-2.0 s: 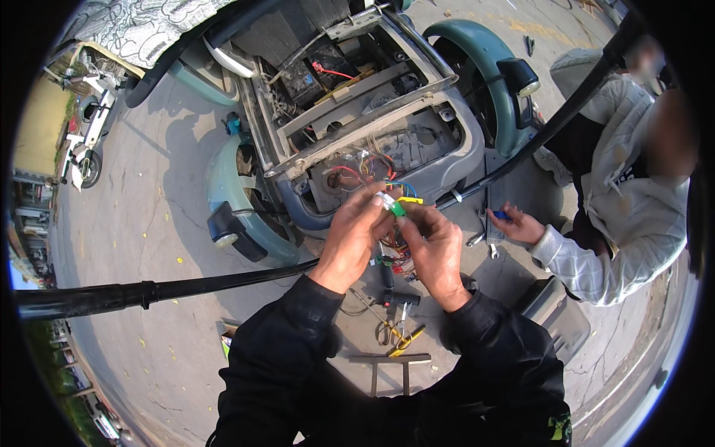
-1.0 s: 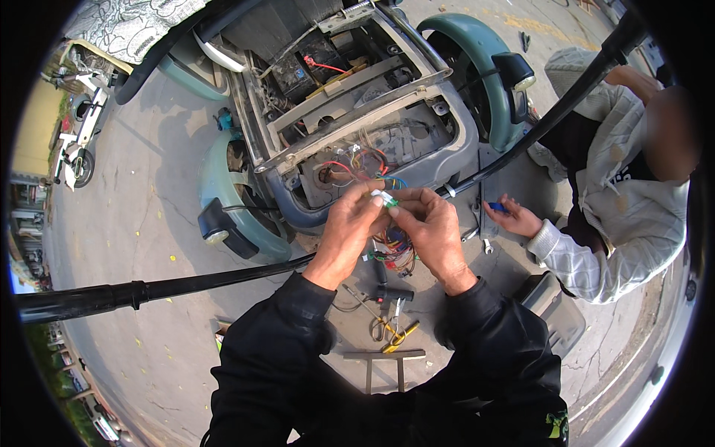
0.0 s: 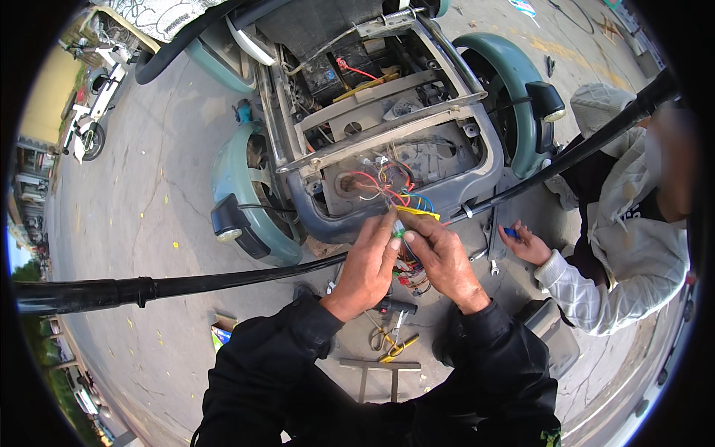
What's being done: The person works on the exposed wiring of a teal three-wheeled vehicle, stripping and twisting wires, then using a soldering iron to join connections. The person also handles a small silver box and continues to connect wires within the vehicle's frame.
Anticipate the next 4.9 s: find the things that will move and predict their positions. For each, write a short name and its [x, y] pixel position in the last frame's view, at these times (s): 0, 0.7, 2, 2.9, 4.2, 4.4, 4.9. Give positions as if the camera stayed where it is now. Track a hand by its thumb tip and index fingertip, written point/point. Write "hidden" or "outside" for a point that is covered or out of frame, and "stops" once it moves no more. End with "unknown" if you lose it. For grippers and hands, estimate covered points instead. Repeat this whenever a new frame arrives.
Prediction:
multicolored wiring harness with yellow block and connectors: [409, 235] [409, 236] [411, 227] [409, 252] [414, 239] stops
left hand: [397, 239]/[394, 207] [399, 234]/[402, 209] [413, 271]/[397, 241] [402, 278]/[418, 272] [416, 276]/[420, 271] [413, 268]/[421, 268] [412, 269]/[419, 266]
right hand: [408, 235]/[403, 214] [410, 226]/[403, 213] [451, 251]/[455, 238] [421, 294]/[423, 288] [420, 300]/[424, 292] [414, 299]/[413, 291] [426, 286]/[423, 280]

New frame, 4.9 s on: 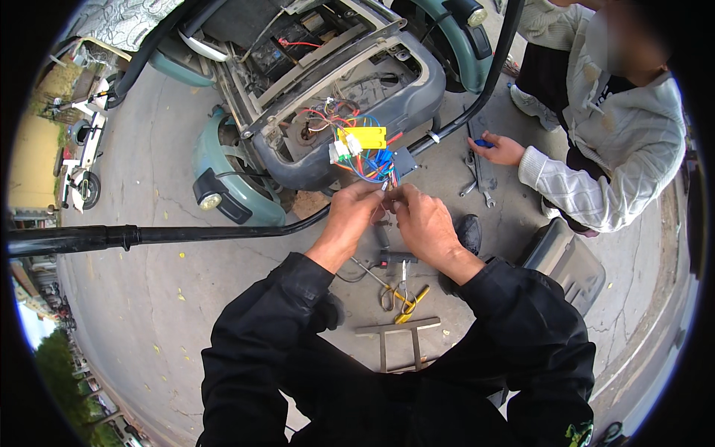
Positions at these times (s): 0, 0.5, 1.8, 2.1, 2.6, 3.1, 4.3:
multicolored wiring harness with yellow block and connectors: [369, 158] [368, 156] [369, 159] [367, 159] [368, 163] [369, 160] [381, 145]
left hand: [380, 191]/[389, 189] [381, 192]/[388, 190] [361, 200]/[375, 202] [363, 196]/[382, 199] [354, 179]/[367, 183] [362, 198]/[360, 190] [390, 175]/[386, 168]
right hand: [398, 203]/[395, 200] [400, 203]/[397, 200] [391, 200]/[385, 199] [383, 222]/[381, 202] [404, 187]/[407, 177] [402, 169]/[398, 169] [402, 164]/[404, 169]

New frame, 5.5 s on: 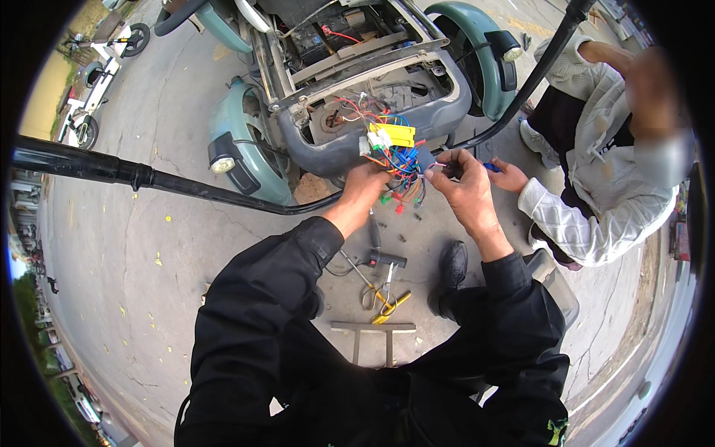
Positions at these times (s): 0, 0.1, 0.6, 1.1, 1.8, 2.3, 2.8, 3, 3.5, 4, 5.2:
black-handled screwdriver: [373, 228] [373, 228] [373, 228] [373, 228] [373, 228] [373, 228] [373, 228] [371, 218] [380, 218] [375, 356] [456, 244]
left hand: [394, 171]/[397, 164] [393, 176]/[395, 171] [401, 180]/[400, 178] [405, 173]/[396, 171] [374, 183]/[374, 182] [315, 200]/[315, 192] [289, 280]/[286, 259] [295, 281]/[294, 249] [300, 272]/[300, 252] [359, 309]/[361, 296] [398, 247]/[394, 244]
right hand: [433, 167]/[440, 161] [437, 168]/[441, 158] [444, 170]/[446, 167] [436, 182]/[435, 179] [425, 219]/[428, 201] [466, 185]/[459, 184] [403, 245]/[410, 241] [370, 237]/[383, 232] [386, 234]/[394, 231] [399, 327]/[405, 317] [454, 304]/[461, 280]

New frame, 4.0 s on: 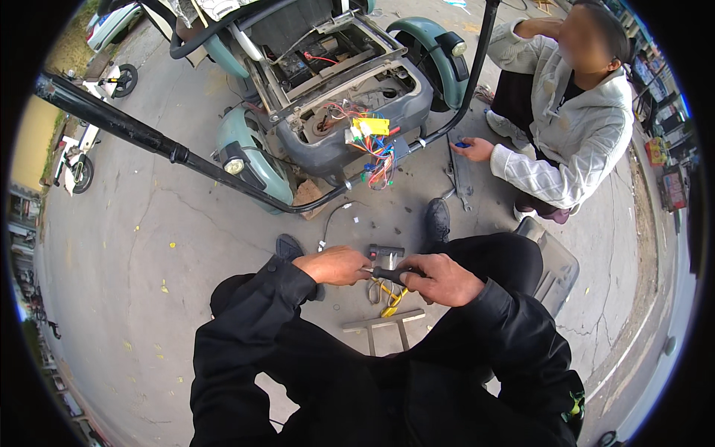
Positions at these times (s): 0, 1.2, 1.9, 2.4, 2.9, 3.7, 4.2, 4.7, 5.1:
black-handled screwdriver: [387, 274] [432, 175] [440, 207] [432, 209] [363, 86] [348, 44] [393, 24] [393, 22] [381, 25]
small silver terminal bolt: hidden hidden [310, 157] [312, 169] [251, 81] [328, 104] [405, 59] [392, 64] [352, 53]
battery cable with blue terminal end: hidden hidden hidden hidden hidden hidden [285, 94] [285, 93] [304, 70]
left hand: [366, 279]/[366, 270] [394, 242]/[391, 240] [296, 165]/[312, 156] [303, 170]/[317, 162] [237, 81]/[255, 66] [291, 65]/[298, 62] [299, 89]/[292, 91] [295, 89]/[288, 93] [302, 70]/[303, 74]
right hand: [406, 279]/[410, 274] [449, 247]/[450, 228] [449, 218]/[444, 205] [437, 220]/[438, 203] [403, 99]/[398, 107] [370, 83]/[361, 86] [419, 62]/[403, 63] [417, 59]/[406, 62] [407, 58]/[402, 61]

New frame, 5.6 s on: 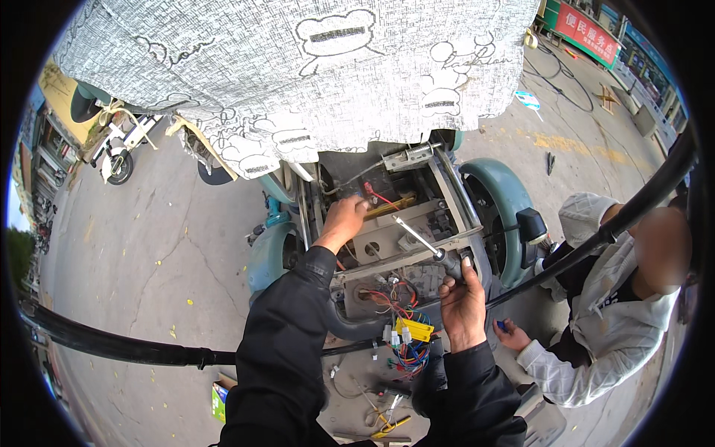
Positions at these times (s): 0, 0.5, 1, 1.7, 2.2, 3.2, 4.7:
black-handled screwdriver: [438, 254] [422, 241] [409, 229] [398, 220] [366, 171] [351, 176] [346, 180]
small silver terminal bolt: [398, 220] [364, 210] [359, 201] hidden hidden hidden hidden
right hand: [468, 262]/[462, 261] [451, 245]/[454, 252] [435, 226]/[446, 234] [409, 230]/[426, 221] [376, 185]/[374, 169] [366, 180]/[347, 157] [353, 170]/[347, 165]

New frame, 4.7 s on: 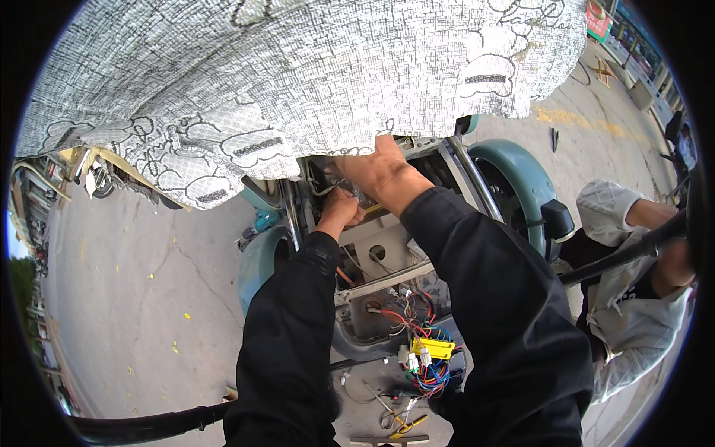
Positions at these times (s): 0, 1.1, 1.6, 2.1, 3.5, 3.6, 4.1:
black-handled screwdriver: [340, 177] hidden [351, 188] hidden [353, 190] stops
left hand: [356, 197]/[354, 198] [366, 223]/[359, 206] [368, 223]/[361, 204] stops
right hand: [348, 165]/[340, 157] [336, 158]/[335, 144] [337, 170]/[337, 156] [333, 163]/[332, 145] [338, 160]/[340, 144] [333, 164]/[338, 145] [335, 153]/[343, 139]

